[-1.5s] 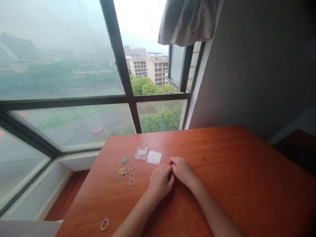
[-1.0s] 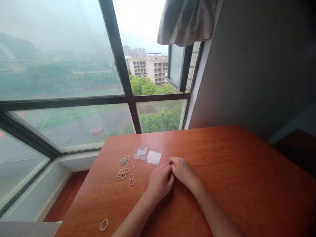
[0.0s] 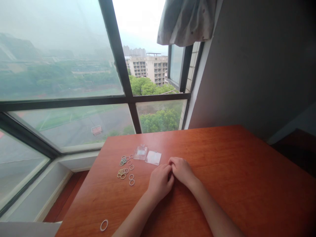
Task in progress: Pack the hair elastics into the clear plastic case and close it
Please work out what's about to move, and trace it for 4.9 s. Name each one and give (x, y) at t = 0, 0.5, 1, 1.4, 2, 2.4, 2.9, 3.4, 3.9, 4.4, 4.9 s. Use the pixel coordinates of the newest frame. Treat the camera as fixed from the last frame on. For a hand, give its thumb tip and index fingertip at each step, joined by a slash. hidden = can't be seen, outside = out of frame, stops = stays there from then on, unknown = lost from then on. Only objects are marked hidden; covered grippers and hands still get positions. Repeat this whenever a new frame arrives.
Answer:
white hair elastic: (104, 225) (104, 225) (104, 225) (104, 225) (104, 225) (104, 225) (104, 225) (104, 225) (104, 226) (121, 191) (124, 182)
left hand: (171, 175)/(171, 177) (171, 175)/(171, 177) (171, 175)/(171, 177) (171, 175)/(171, 177) (171, 175)/(171, 177) (171, 175)/(171, 177) (171, 175)/(171, 177) (160, 178)/(164, 175) (105, 216)/(106, 216) (120, 189)/(119, 194) (133, 160)/(131, 152)

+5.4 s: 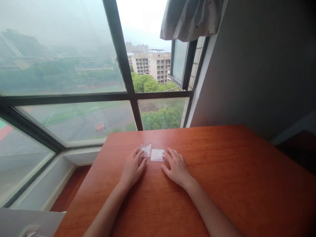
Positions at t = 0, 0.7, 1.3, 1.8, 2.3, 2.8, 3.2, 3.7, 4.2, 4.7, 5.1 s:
clear plastic hinged case: (151, 153) (169, 154) (168, 154) (168, 154) (167, 154) (165, 152) stops
bunch of pastel hair elastics: (141, 171) (157, 178) (158, 179) (162, 180) (164, 180) (164, 180) (164, 180) (164, 180) (163, 182) (163, 185) (165, 182)
white hair elastic: (135, 182) (152, 192) (152, 192) (152, 192) (152, 192) (152, 192) (152, 192) (152, 192) (152, 192) (153, 191) hidden
left hand: (145, 159)/(145, 152) (154, 162)/(157, 157) (152, 175)/(159, 172) (159, 178)/(165, 173) (154, 162)/(158, 162) (152, 158)/(155, 159) (154, 160)/(156, 160) (151, 160)/(154, 156) (157, 173)/(159, 176) (154, 194)/(156, 185) (159, 181)/(158, 180)
right hand: (164, 166)/(163, 154) (177, 157)/(176, 151) (175, 156)/(176, 150) (176, 156)/(176, 150) (175, 157)/(175, 150) (175, 156)/(177, 148) (174, 159)/(175, 150) (177, 158)/(175, 158) (173, 173)/(171, 174) (174, 181)/(169, 178) (175, 175)/(170, 176)

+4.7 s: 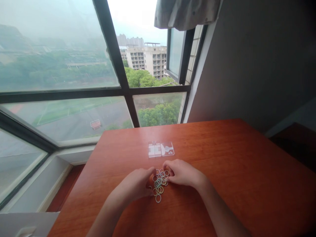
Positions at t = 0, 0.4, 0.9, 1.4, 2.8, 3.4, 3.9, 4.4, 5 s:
left hand: (151, 192)/(153, 183) (156, 179)/(155, 178) (158, 194)/(160, 180) (155, 179)/(155, 173) (150, 158)/(152, 158) (151, 162)/(153, 163) (149, 161)/(151, 163) (148, 173)/(148, 177) (150, 168)/(151, 171)
right hand: (171, 178)/(167, 174) (172, 172)/(167, 172) (170, 171)/(166, 170) (169, 171)/(165, 172) (169, 157)/(167, 157) (170, 160)/(169, 162) (170, 166)/(168, 168) (171, 179)/(167, 177) (166, 169)/(167, 170)

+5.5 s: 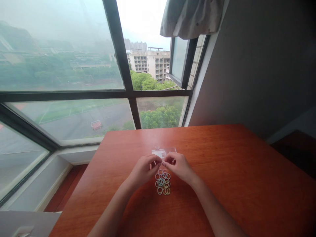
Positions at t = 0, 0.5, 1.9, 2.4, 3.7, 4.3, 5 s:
pale pink hair elastic: (162, 163) (155, 155) hidden hidden hidden hidden hidden
pale pink hair elastic: hidden hidden (167, 180) (167, 172) (168, 163) hidden hidden
left hand: (158, 165)/(163, 166) (154, 158)/(155, 159) (148, 154)/(150, 153) (148, 154)/(151, 153) (153, 153)/(154, 155) (149, 152)/(150, 153) (149, 154)/(151, 154)
right hand: (164, 163)/(165, 164) (165, 165)/(166, 166) (170, 181)/(168, 178) (169, 172)/(168, 173) (169, 163)/(169, 164) (172, 170)/(170, 171) (171, 176)/(171, 174)

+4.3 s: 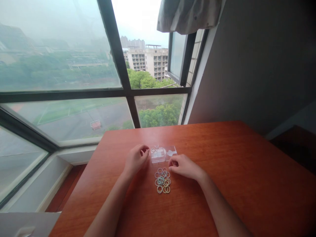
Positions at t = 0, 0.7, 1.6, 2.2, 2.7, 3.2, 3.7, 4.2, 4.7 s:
pale pink hair elastic: (168, 174) (168, 174) (166, 164) (164, 158) (163, 158) (164, 158) (164, 158) hidden hidden
left hand: (148, 151)/(149, 152) (148, 153)/(150, 153) (152, 155)/(154, 155) (160, 159)/(161, 161) (160, 160)/(161, 162) (161, 160)/(161, 162) (161, 160)/(162, 162) (152, 150)/(152, 152) (148, 150)/(149, 152)
right hand: (171, 169)/(170, 169) (170, 175)/(170, 172) (168, 163)/(169, 165) (167, 158)/(168, 159) (166, 157)/(167, 159) (166, 158)/(167, 160) (166, 158)/(167, 159) (168, 158)/(167, 158) (169, 169)/(167, 169)

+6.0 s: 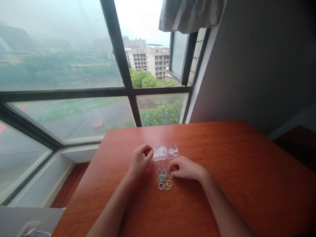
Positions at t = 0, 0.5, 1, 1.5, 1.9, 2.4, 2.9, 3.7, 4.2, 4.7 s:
pale hair elastic: (172, 174) (169, 177) (168, 158) (165, 156) hidden hidden hidden hidden hidden hidden
pale mint hair elastic: (161, 186) (161, 186) (161, 186) (161, 186) (161, 186) (161, 186) (161, 186) (161, 185) (164, 182) (163, 172)
left hand: (152, 151)/(153, 153) (153, 152)/(155, 153) (158, 154)/(159, 155) (163, 156)/(163, 158) (153, 148)/(152, 149) (152, 148)/(152, 148) (152, 149)/(153, 149) stops
right hand: (176, 174)/(170, 174) (174, 176)/(168, 177) (169, 159)/(168, 160) (167, 156)/(168, 158) (169, 159)/(169, 160) (170, 166)/(170, 167) (169, 168)/(169, 167) (166, 185)/(162, 185) (166, 182)/(163, 184) (168, 174)/(166, 175)

